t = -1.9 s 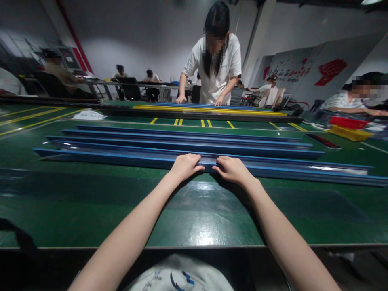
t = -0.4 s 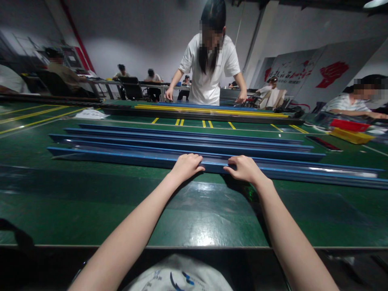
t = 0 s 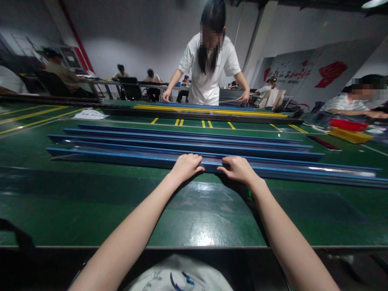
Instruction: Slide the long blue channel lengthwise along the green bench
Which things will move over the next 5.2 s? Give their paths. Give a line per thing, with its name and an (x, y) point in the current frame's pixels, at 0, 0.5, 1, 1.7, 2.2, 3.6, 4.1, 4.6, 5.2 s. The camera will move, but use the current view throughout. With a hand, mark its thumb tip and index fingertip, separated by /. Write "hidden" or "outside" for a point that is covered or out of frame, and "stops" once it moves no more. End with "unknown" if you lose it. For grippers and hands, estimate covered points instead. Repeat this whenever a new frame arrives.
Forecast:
long blue channel: (218, 165) (219, 165) (219, 165) (220, 165) (220, 165) (225, 166) (225, 166) (225, 166) (231, 167)

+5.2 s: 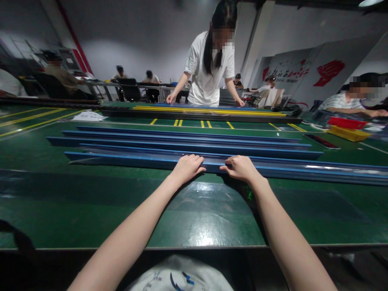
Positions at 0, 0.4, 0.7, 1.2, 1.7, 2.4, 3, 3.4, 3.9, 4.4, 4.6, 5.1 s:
right hand: (221, 167)/(228, 170) (221, 167)/(227, 170) (220, 167)/(225, 170) (220, 167)/(219, 167) (220, 167)/(215, 164) (220, 168)/(214, 164) (221, 167)/(218, 165) (221, 167)/(219, 166) (221, 167)/(220, 167) (220, 168)/(222, 165) (221, 168)/(223, 165) (214, 167)/(218, 165)

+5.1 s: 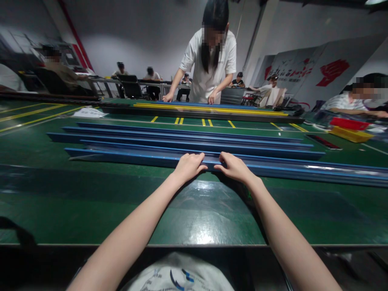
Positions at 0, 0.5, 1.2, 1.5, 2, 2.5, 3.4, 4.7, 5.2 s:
right hand: (215, 166)/(219, 163) (215, 166)/(218, 164) (217, 167)/(218, 163) (218, 166)/(218, 164) (222, 167)/(223, 164) (224, 166)/(225, 165) (216, 164)/(220, 164) stops

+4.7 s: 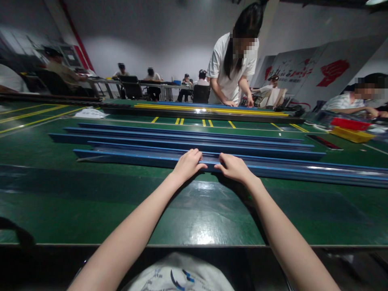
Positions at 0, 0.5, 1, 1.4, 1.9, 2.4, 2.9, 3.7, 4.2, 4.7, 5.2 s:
right hand: (216, 165)/(219, 164) (216, 166)/(218, 164) (216, 166)/(217, 164) (216, 165)/(220, 165) (222, 166)/(227, 166) (220, 166)/(224, 166) (218, 168)/(217, 167) (217, 169)/(212, 162) (218, 168)/(212, 161) (218, 168)/(216, 167) (218, 168)/(217, 167)

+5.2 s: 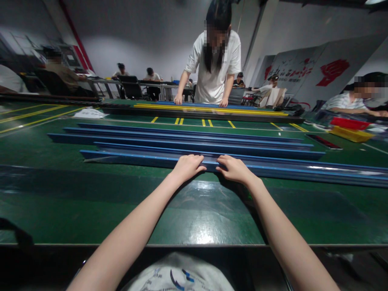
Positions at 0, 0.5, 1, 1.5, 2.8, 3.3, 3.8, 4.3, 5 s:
right hand: (217, 167)/(217, 167) (218, 168)/(217, 168) (219, 169)/(219, 164) (219, 169)/(219, 164) (218, 169)/(220, 164) (218, 169)/(221, 164) (219, 169)/(220, 164) (213, 166)/(217, 167) (222, 165)/(226, 168)

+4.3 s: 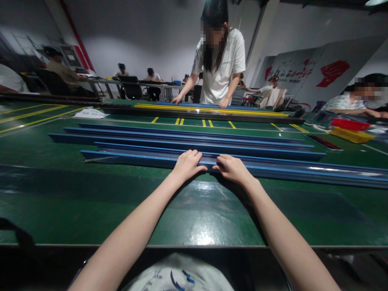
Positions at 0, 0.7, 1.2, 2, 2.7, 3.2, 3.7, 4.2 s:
right hand: (214, 166)/(218, 167) (222, 166)/(227, 168) (223, 166)/(228, 169) (223, 166)/(228, 169) (223, 167)/(228, 168) (222, 166)/(225, 167) (219, 168)/(221, 165) (219, 168)/(222, 165)

